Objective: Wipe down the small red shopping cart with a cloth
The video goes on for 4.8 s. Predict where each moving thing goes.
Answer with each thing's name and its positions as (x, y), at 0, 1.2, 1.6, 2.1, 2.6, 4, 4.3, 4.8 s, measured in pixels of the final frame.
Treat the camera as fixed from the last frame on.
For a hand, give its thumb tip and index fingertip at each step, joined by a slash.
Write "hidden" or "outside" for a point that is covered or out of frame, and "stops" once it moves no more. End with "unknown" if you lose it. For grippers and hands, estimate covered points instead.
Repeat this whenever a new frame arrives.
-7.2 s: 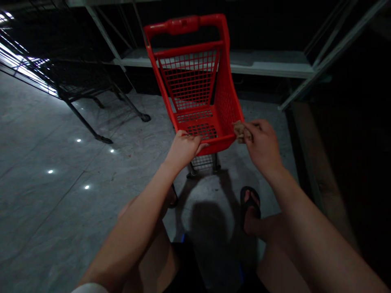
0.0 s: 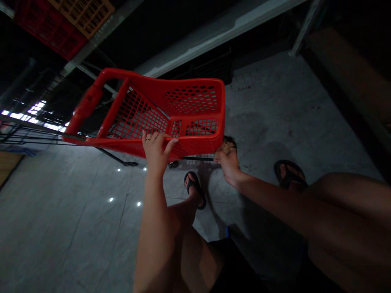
small red shopping cart: (156, 116) (158, 120) (156, 118) (156, 116) (161, 111) (183, 103) (181, 103) (185, 104)
brown cloth: (226, 147) (220, 125) (242, 114) (210, 124) (239, 101) (270, 94) (252, 106) (239, 119)
left hand: (177, 137)/(172, 140) (204, 117)/(202, 117) (171, 124)/(169, 123) (168, 122)/(166, 129) (176, 114)/(174, 119) (201, 113)/(197, 113) (199, 112)/(197, 113) (203, 115)/(199, 115)
right hand: (218, 149)/(224, 146) (216, 124)/(222, 123) (245, 113)/(252, 111) (206, 127)/(211, 123) (237, 103)/(243, 101) (277, 78)/(278, 88) (248, 106)/(253, 105) (248, 107)/(252, 106)

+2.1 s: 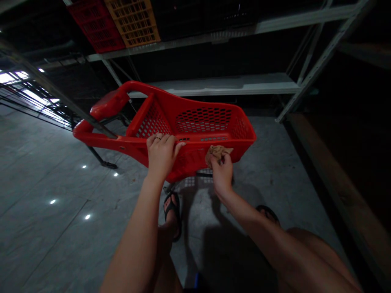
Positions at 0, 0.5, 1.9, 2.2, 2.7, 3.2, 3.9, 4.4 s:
small red shopping cart: (174, 132) (179, 128) (202, 129) (200, 129) (204, 131) (201, 130) (207, 130) (210, 133)
brown cloth: (218, 155) (244, 144) (270, 147) (255, 152) (242, 158) (231, 161) (266, 157) (238, 163)
left hand: (183, 141)/(177, 145) (193, 136)/(187, 139) (215, 143)/(211, 141) stops
right hand: (214, 155)/(218, 154) (242, 144)/(246, 144) (277, 138)/(277, 145) (251, 151)/(256, 151) (252, 151)/(256, 152) (230, 159)/(234, 158) (275, 148)/(285, 148) (232, 160)/(236, 158)

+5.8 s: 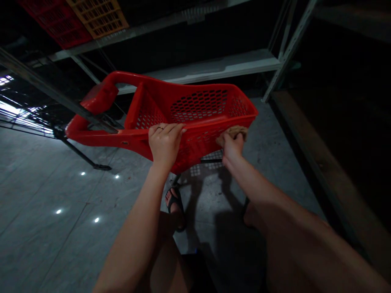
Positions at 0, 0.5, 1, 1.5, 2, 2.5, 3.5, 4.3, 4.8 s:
small red shopping cart: (170, 120) (171, 119) (170, 120) (169, 120) (166, 120) (172, 116) (171, 116) (175, 116) (176, 115)
brown cloth: (232, 134) (204, 147) (260, 127) (191, 154) (211, 139) (171, 134) (211, 114) (191, 143) (206, 146)
left hand: (185, 129)/(187, 126) (185, 130)/(187, 127) (185, 129)/(187, 127) (184, 128)/(190, 123) (154, 125)/(153, 126) (149, 126)/(156, 125) (145, 125)/(151, 126) (158, 124)/(162, 126) (157, 123)/(161, 124)
right hand: (225, 134)/(232, 130) (206, 139)/(209, 139) (242, 128)/(248, 128) (180, 156)/(184, 153) (209, 130)/(214, 130) (168, 135)/(172, 132) (215, 118)/(220, 111) (195, 142)/(196, 140) (198, 146)/(203, 143)

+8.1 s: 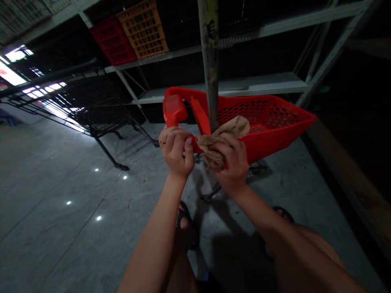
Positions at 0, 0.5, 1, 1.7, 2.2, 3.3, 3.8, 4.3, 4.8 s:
small red shopping cart: (235, 126) (251, 126) (259, 124) (240, 118) (228, 114) (232, 122) (245, 121) (242, 123) (231, 116)
brown cloth: (222, 142) (280, 128) (251, 123) (246, 124) (234, 129) (225, 142) (234, 145) (229, 173) (247, 134)
left hand: (187, 140)/(193, 139) (204, 139)/(205, 138) (204, 138)/(206, 136) (214, 132)/(223, 128) (228, 129)/(221, 128) (216, 135)/(212, 133) (220, 134)/(219, 132) (216, 139)/(214, 136) (209, 143)/(210, 128)
right hand: (207, 153)/(209, 146) (275, 138)/(273, 125) (238, 151)/(230, 133) (242, 144)/(255, 111) (231, 143)/(235, 117) (224, 154)/(220, 144) (223, 160)/(230, 139) (224, 167)/(222, 160) (236, 152)/(234, 127)

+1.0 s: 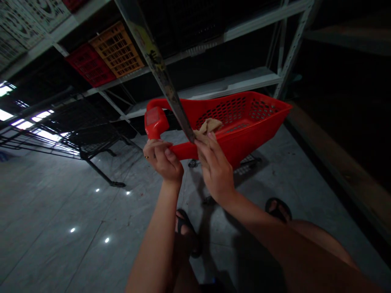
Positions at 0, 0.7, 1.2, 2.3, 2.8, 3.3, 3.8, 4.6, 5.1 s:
small red shopping cart: (215, 129) (194, 128) (185, 125) (191, 131) (201, 128) (200, 131) (186, 127) (179, 129) hidden
brown cloth: (209, 129) (210, 129) (202, 134) (203, 146) (212, 147) (215, 174) (212, 138) (212, 134) (190, 166)
left hand: (166, 151)/(172, 147) (173, 144)/(184, 138) (187, 138)/(181, 139) (177, 146)/(176, 144) (178, 145)/(179, 143) (175, 150)/(175, 148) (171, 155)/(169, 141) (190, 159)/(177, 137) unknown
right hand: (204, 156)/(191, 142) (213, 147)/(212, 117) (202, 148)/(199, 124) (203, 158)/(198, 149) (204, 163)/(208, 142) (209, 169)/(207, 163) (207, 156)/(199, 134) (204, 156)/(193, 142) (209, 183)/(191, 160)

